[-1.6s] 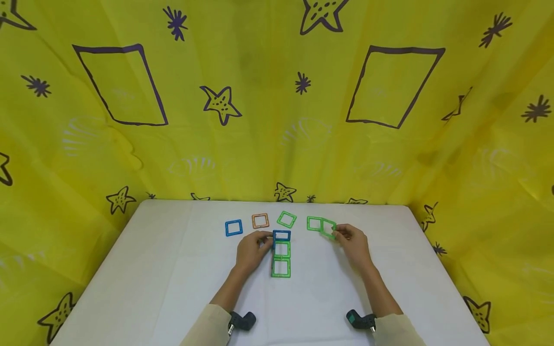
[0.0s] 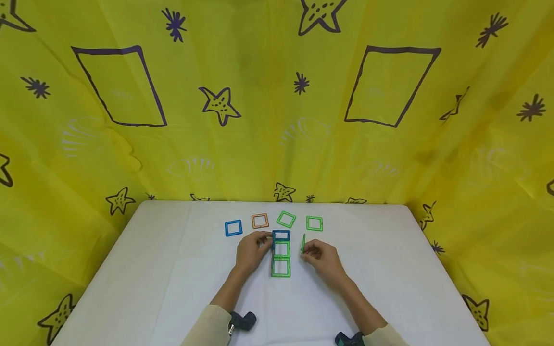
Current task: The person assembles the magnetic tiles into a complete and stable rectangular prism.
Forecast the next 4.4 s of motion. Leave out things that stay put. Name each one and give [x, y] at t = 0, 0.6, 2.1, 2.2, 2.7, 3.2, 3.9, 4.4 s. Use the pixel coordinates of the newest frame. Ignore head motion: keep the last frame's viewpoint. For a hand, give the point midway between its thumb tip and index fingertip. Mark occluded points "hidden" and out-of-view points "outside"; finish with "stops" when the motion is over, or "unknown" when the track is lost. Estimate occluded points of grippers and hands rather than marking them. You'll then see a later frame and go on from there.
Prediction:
green square magnetic tile: [304, 244] [292, 245] stops
right hand: [307, 254] [297, 255] [294, 255] [295, 254] [305, 246] [314, 234] [324, 226] [324, 226]

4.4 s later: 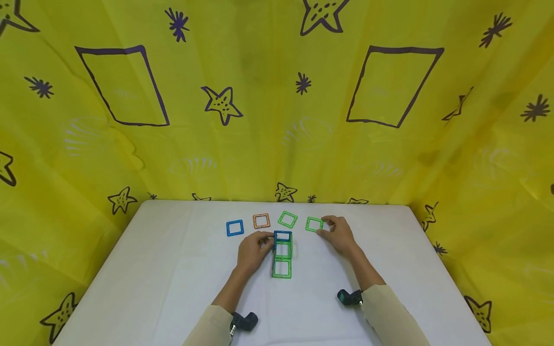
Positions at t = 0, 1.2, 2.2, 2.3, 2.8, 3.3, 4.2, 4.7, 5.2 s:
green square magnetic tile: [314, 225] [319, 228] [314, 243] [313, 247] [310, 253] [301, 260] [291, 267] stops
right hand: [326, 226] [328, 232] [319, 253] [319, 255] [314, 264] [305, 272] [295, 276] [293, 276] [298, 273]

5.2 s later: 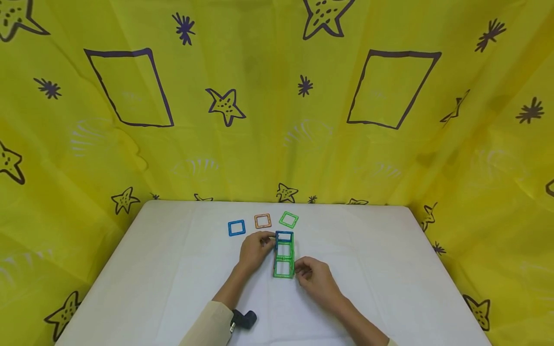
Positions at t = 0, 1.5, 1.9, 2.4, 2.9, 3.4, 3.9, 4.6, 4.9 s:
green square magnetic tile: [293, 248] [297, 252] [300, 260] [300, 268] [301, 268] [300, 268] [300, 264] [302, 259] [302, 257]
green square magnetic tile: [293, 266] [289, 270] [285, 270] [281, 268] [282, 268] [281, 268] [282, 264] [283, 259] [283, 257]
blue square magnetic tile: [236, 228] [236, 228] [236, 228] [236, 230] [236, 231] [233, 227] [240, 229] [257, 237] [264, 243]
left hand: [279, 240] [246, 223] [242, 225] [242, 230] [241, 231] [238, 228] [245, 231] [261, 239] [269, 245]
right hand: [300, 272] [304, 247] [312, 256] [316, 266] [315, 259] [314, 259] [314, 258] [315, 252] [315, 251]

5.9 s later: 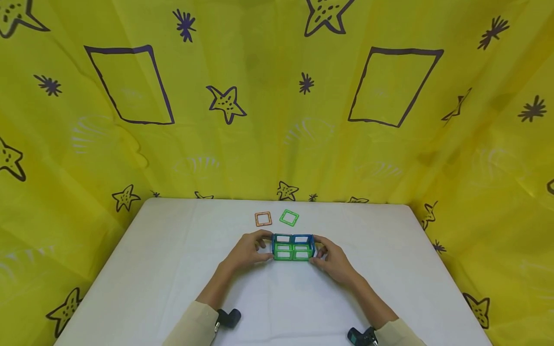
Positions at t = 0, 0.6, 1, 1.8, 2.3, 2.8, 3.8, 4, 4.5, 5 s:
orange square magnetic tile: [263, 218] [263, 218] [263, 218] [263, 218] [263, 218] [265, 221] [265, 221] [269, 222] [281, 235] [284, 240]
left hand: [277, 247] [280, 248] [276, 246] [263, 225] [265, 220] [266, 221] [266, 224] [271, 224] [283, 237] [287, 243]

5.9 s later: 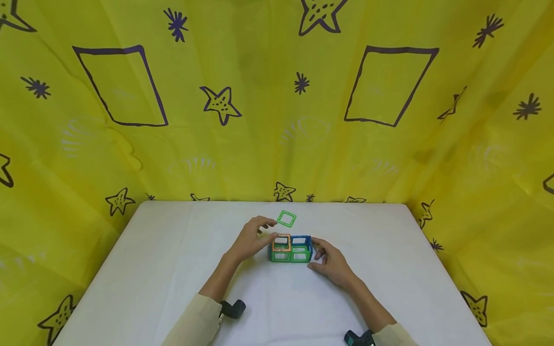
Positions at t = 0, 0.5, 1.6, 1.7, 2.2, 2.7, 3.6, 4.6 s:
green square magnetic tile: [287, 219] [287, 219] [286, 219] [287, 220] [281, 223] [285, 220] [302, 240] [300, 243]
left hand: [281, 230] [280, 219] [289, 219] [289, 220] [284, 223] [289, 222] [305, 241] [305, 245]

